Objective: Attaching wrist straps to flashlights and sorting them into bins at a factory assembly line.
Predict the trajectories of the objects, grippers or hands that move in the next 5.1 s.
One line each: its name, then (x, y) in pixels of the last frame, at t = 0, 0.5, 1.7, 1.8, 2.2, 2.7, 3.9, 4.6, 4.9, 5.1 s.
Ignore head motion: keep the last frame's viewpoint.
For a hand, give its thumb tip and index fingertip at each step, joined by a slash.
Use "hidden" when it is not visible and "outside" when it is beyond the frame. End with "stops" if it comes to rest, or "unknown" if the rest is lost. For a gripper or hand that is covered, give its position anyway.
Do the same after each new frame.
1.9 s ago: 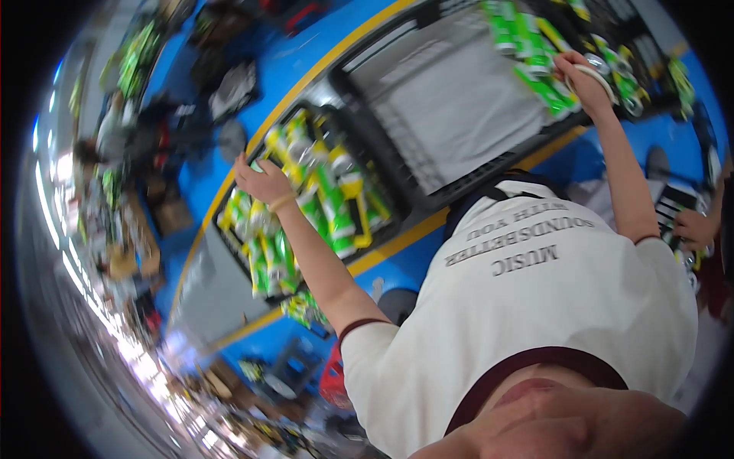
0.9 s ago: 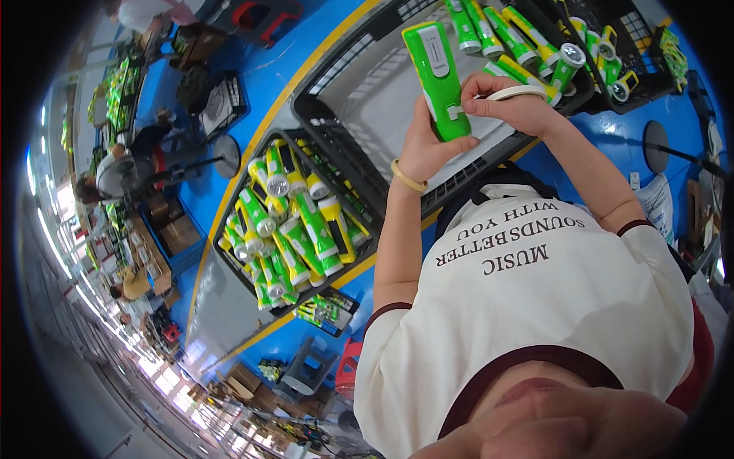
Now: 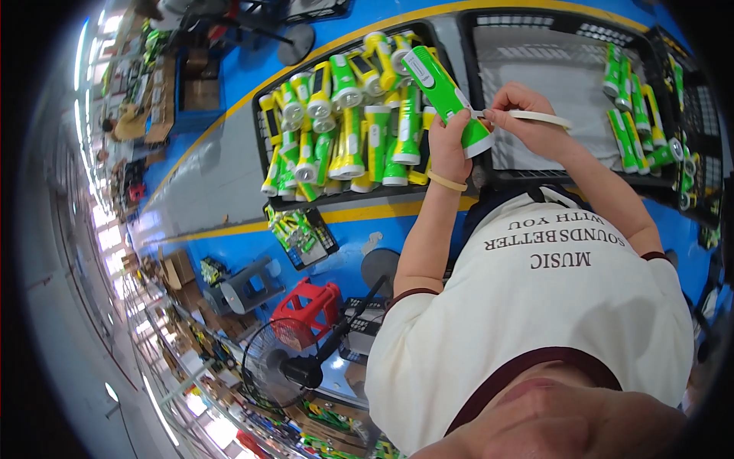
white tape roll: (539, 118) (626, 128) (689, 158) (699, 144) (636, 107) (573, 98) (666, 159) (644, 149) (623, 142) (611, 138)
green and yellow flashlight: (663, 154) (663, 154) (642, 124) (641, 114) (575, 95) (490, 105) (426, 57) (434, 71) stops
green and yellow flashlight: (622, 140) (622, 140) (622, 140) (622, 140) (622, 140) (622, 140) (622, 140) (614, 136) (590, 144) (585, 115)
left hand: (462, 110)/(463, 104) (290, 123)/(276, 125) (626, 137)/(625, 107) (626, 140)/(629, 115) (589, 110)/(571, 76) (496, 96)/(489, 82) (433, 84)/(417, 61) (530, 108)/(522, 100) (581, 156)/(570, 150) (584, 126)/(574, 112)
right hand: (491, 118)/(500, 118) (595, 104)/(597, 111) (663, 152)/(668, 156) (675, 140)/(675, 144) (600, 102)/(600, 106) (517, 97)/(530, 87) (650, 132)/(647, 135) (618, 137)/(617, 139) (600, 134)/(602, 135) (590, 120)/(589, 122)

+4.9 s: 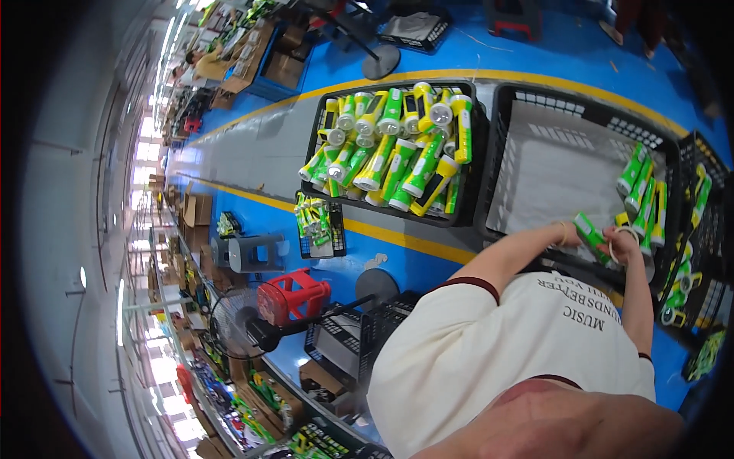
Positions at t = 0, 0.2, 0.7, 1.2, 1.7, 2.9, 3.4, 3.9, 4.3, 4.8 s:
white tape roll: (625, 244) (610, 235) (597, 179) (556, 160) (502, 166) (629, 240) (600, 214) (562, 193) (500, 173) (611, 206)
green and yellow flashlight: (592, 236) (593, 207) (527, 132) (498, 137) (440, 145) hidden hidden hidden hidden hidden
green and yellow flashlight: (632, 245) (632, 245) (632, 245) (632, 245) (632, 245) (603, 213) (539, 172) (490, 160) (438, 157) hidden
left hand: (580, 245)/(573, 238) (589, 217)/(587, 203) (529, 165)/(524, 139) (479, 156)/(483, 137) (447, 155)/(452, 150) (554, 216)/(555, 199) (532, 179)/(543, 169) (490, 174)/(498, 156) (447, 164)/(449, 157) (322, 158)/(316, 155)
right hand: (605, 231)/(607, 232) (596, 213)/(595, 214) (562, 169)/(562, 175) (506, 166)/(519, 170) (466, 159)/(473, 162) (608, 225)/(609, 226) (565, 204)/(567, 209) (517, 180)/(537, 176) (463, 169)/(473, 171) (590, 180)/(590, 188)

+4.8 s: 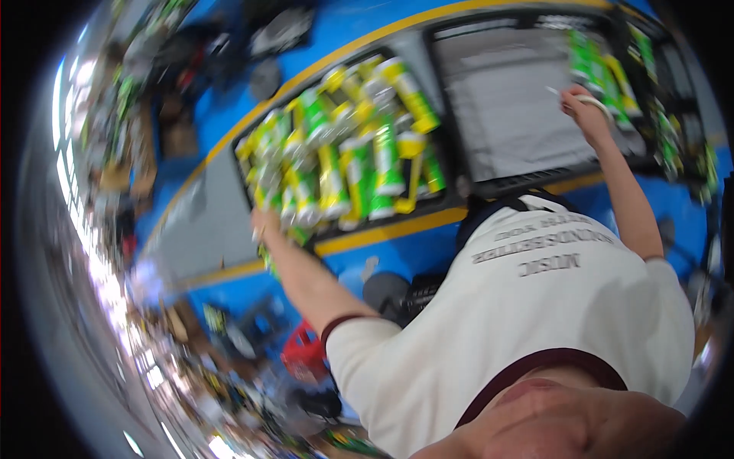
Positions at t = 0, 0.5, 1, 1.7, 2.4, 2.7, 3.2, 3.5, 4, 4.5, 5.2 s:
white tape roll: (594, 108) (608, 115) (600, 99) (645, 129) (569, 116) (561, 97) (638, 118) (638, 112) (604, 105) (596, 106) (591, 102)
green and yellow flashlight: (594, 65) (594, 65) (602, 66) (602, 93) (483, 110) (327, 161) (306, 181) (304, 181) hidden hidden hidden
green and yellow flashlight: hidden hidden hidden (614, 92) (614, 92) (614, 92) (614, 92) (614, 92) (593, 80) (597, 69) (594, 63)
left hand: (271, 206)/(263, 206) (400, 115)/(389, 106) (548, 119)/(545, 111) (572, 101)/(584, 92) (499, 123)/(493, 115) (328, 154)/(338, 146) (339, 178)/(313, 178) (335, 181)/(324, 185) (396, 150)/(380, 142) (495, 133)/(484, 119) (532, 133)/(523, 100)
right hand: (563, 92)/(565, 99) (597, 86)/(597, 92) (585, 80)/(586, 83) (615, 126)/(615, 131) (522, 118)/(531, 117) (516, 86)/(521, 92) (619, 94)/(618, 99) (620, 94)/(619, 97) (584, 94)/(586, 97) (577, 87)/(574, 80) (575, 76)/(575, 79)

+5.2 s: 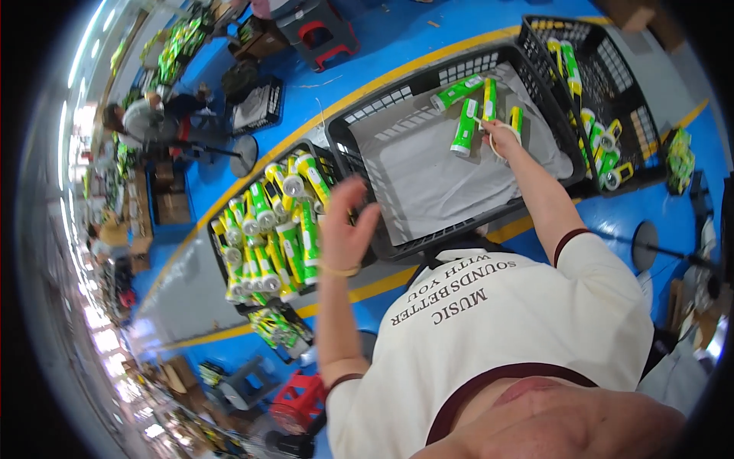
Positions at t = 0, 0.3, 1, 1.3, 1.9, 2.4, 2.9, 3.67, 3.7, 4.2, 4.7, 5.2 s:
white tape roll: (503, 141) (497, 145) (507, 152) (495, 174) (452, 200) (429, 200) (395, 214) (474, 145) (477, 146) (486, 176) (442, 193) (397, 198)
green and yellow flashlight: (490, 102) (483, 112) (484, 118) (422, 150) (381, 227) (353, 244) (329, 256) hidden hidden hidden hidden hidden
green and yellow flashlight: (464, 126) (464, 126) (464, 126) (464, 126) (464, 126) (464, 126) (464, 126) (472, 117) (476, 117) (427, 180) (378, 220) (335, 241)
left hand: (376, 210)/(361, 185) (317, 209)/(180, 207) (202, 380)/(182, 378) (387, 175)/(385, 139) (395, 215)/(388, 192) (363, 225)/(373, 212) (342, 226)/(349, 225) (365, 211)/(353, 202) (376, 211)/(364, 201) (439, 213)/(426, 180) (360, 213)/(384, 192) (331, 223)/(342, 215)
right hand: (482, 120)/(484, 123) (475, 130)/(475, 133) (489, 134)/(484, 132) (474, 172)/(476, 177) (414, 204)/(415, 208) (386, 213)/(397, 210) (358, 222)/(367, 222) (466, 155)/(467, 152) (466, 154)/(467, 151) (464, 159)/(464, 167) (393, 207)/(400, 206) (359, 217)/(368, 209)

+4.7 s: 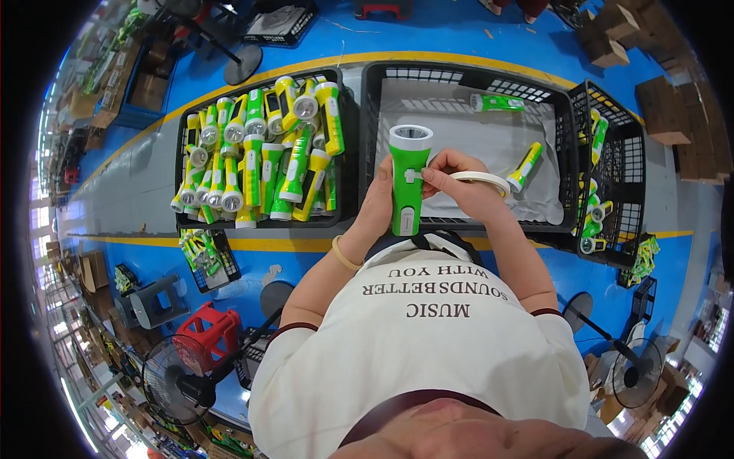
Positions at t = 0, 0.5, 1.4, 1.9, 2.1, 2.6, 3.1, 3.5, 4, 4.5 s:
white tape roll: (478, 182) (426, 167) (527, 194) (544, 189) (545, 185) (465, 182) (404, 171) (456, 156) (507, 129) (508, 130)
green and yellow flashlight: (408, 180) (345, 182) (232, 138) (227, 155) stops
green and yellow flashlight: (524, 168) (524, 168) (523, 162) (483, 175) (447, 180) (398, 185) (340, 187) (270, 160) (285, 146) (290, 144)
green and yellow flashlight: (497, 103) (497, 103) (497, 103) (497, 103) (497, 103) (497, 103) (497, 103) (497, 103) (496, 103) (476, 111)
left hand: (387, 164)/(415, 155) (345, 162)/(357, 158) (253, 134)/(230, 133) (456, 189)/(464, 149) (461, 188)/(461, 155) (389, 173)/(406, 157) (342, 173)/(343, 164) (268, 137)/(263, 143) (301, 163)/(277, 152) (401, 188)/(387, 166)
right hand: (426, 173)/(429, 176) (376, 168)/(387, 164) (505, 190)/(508, 187) (516, 179)/(518, 185) (531, 163)/(524, 169) (414, 175)/(419, 180) (357, 174)/(367, 172) (417, 140)/(420, 144) (482, 122)/(487, 121) (480, 118)/(477, 117)

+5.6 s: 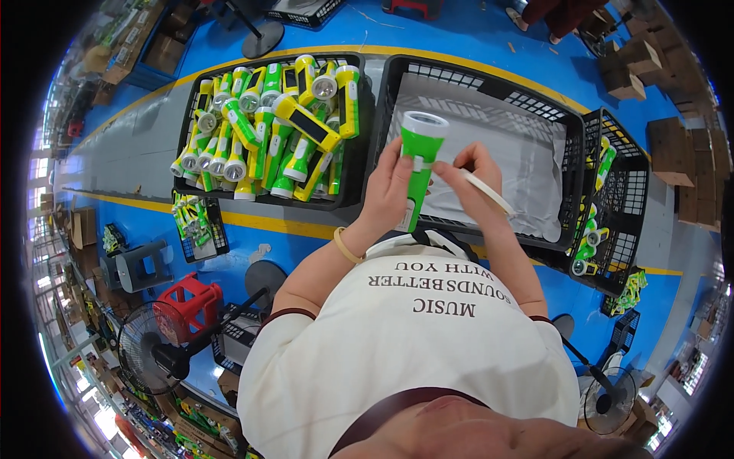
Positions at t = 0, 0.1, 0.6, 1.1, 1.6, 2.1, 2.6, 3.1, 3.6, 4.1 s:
white tape roll: (486, 192) (483, 186) (418, 161) (500, 210) (524, 247) (534, 244) (542, 245) stops
green and yellow flashlight: (347, 101) (347, 101) (347, 101) (347, 101) (347, 101) (347, 101) (347, 101) (261, 120) (206, 127) (217, 120)
green and yellow flashlight: (416, 170) (409, 173) (331, 154) (206, 94) hidden hidden hidden hidden hidden hidden
left hand: (413, 162)/(409, 135) (404, 157)/(406, 139) (313, 130)/(331, 134) (217, 98)/(208, 100) (261, 118)/(259, 97) (370, 148)/(366, 117) (339, 129)/(344, 115) (270, 151)/(263, 132) (204, 159)/(204, 153) (211, 142)/(210, 132)
right hand: (437, 168)/(450, 165) (438, 169)/(457, 158) (377, 145)/(384, 150) (480, 182)/(481, 191) (512, 218)/(511, 226) (525, 214)/(522, 221) (535, 218)/(533, 224) (535, 211)/(534, 218) (532, 213)/(531, 220) (530, 215)/(529, 221)

